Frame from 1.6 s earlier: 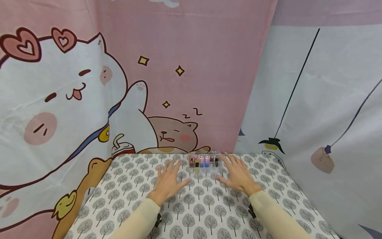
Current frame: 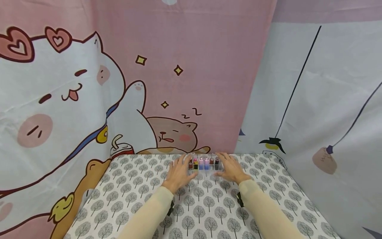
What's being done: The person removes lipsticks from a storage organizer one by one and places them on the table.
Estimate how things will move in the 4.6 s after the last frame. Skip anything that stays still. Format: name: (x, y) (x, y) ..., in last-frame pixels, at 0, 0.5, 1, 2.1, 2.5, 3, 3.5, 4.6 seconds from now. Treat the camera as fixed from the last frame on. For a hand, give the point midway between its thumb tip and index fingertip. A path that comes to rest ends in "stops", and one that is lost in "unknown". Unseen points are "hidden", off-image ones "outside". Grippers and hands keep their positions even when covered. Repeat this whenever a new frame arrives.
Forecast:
clear plastic lipstick organizer: (204, 166) (203, 170) (202, 174) (201, 187) (201, 191) (201, 195) (200, 200) (200, 206)
yellow and black lipstick: (196, 166) (195, 171) (194, 175) (192, 186) (192, 190) (191, 194) (189, 200) (189, 204)
dark red and silver lipstick: (191, 167) (190, 171) (188, 175) (186, 187) (185, 190) (184, 195) (183, 199) (183, 203)
left hand: (199, 164) (198, 167) (196, 171) (193, 184) (193, 188) (192, 191) (190, 196) (190, 201)
right hand: (219, 164) (219, 168) (219, 172) (220, 184) (219, 188) (219, 193) (219, 197) (219, 202)

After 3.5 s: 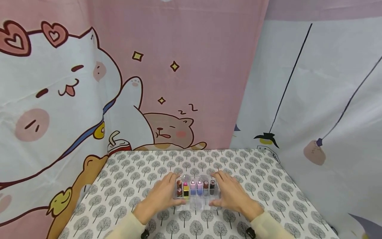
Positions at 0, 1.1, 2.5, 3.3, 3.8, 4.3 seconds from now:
right hand: (215, 190) (215, 194) (192, 192) (188, 195) stops

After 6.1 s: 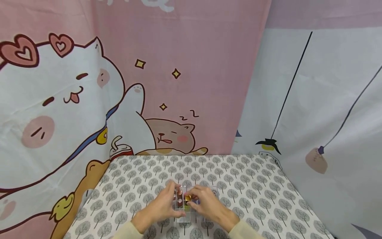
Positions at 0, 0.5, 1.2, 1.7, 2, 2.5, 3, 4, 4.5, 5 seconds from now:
yellow and black lipstick: (187, 202) (188, 200) (198, 189) (209, 181) (215, 176) (227, 176) (228, 182) (225, 186) stops
right hand: (190, 201) (190, 198) (203, 185) (214, 177) (221, 172) (232, 172) (233, 178) (230, 183) stops

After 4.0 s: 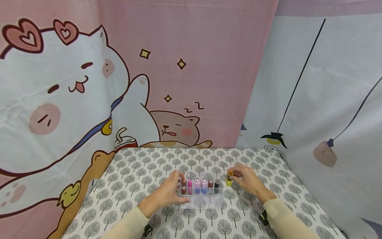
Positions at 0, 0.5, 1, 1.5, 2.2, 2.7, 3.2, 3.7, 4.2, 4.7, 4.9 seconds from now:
right hand: (234, 176) (234, 176) (234, 176) (235, 171) (229, 169) (220, 172) (208, 177) (198, 182) (191, 188) (189, 190) (188, 190)

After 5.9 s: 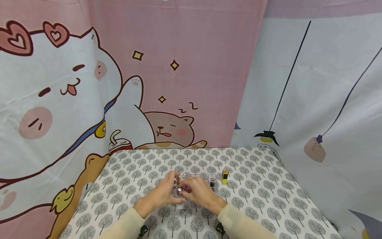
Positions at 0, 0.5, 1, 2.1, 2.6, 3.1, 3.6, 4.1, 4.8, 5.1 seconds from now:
dark red and silver lipstick: (182, 189) (183, 187) (185, 182) (198, 171) (217, 165) (231, 162) (237, 162) (236, 166) (233, 173) (232, 174)
right hand: (183, 191) (184, 189) (185, 186) (204, 170) (223, 162) (237, 160) (242, 160) (242, 164) (238, 172) (237, 174)

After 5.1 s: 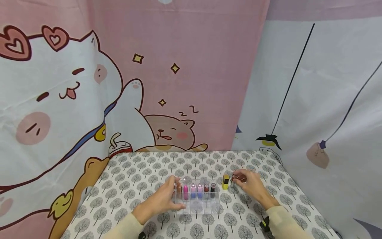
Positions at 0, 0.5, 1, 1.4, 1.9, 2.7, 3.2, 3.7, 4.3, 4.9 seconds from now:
right hand: (238, 178) (238, 179) (237, 180) (237, 177) (235, 176) (223, 180) (219, 182) (216, 186) stops

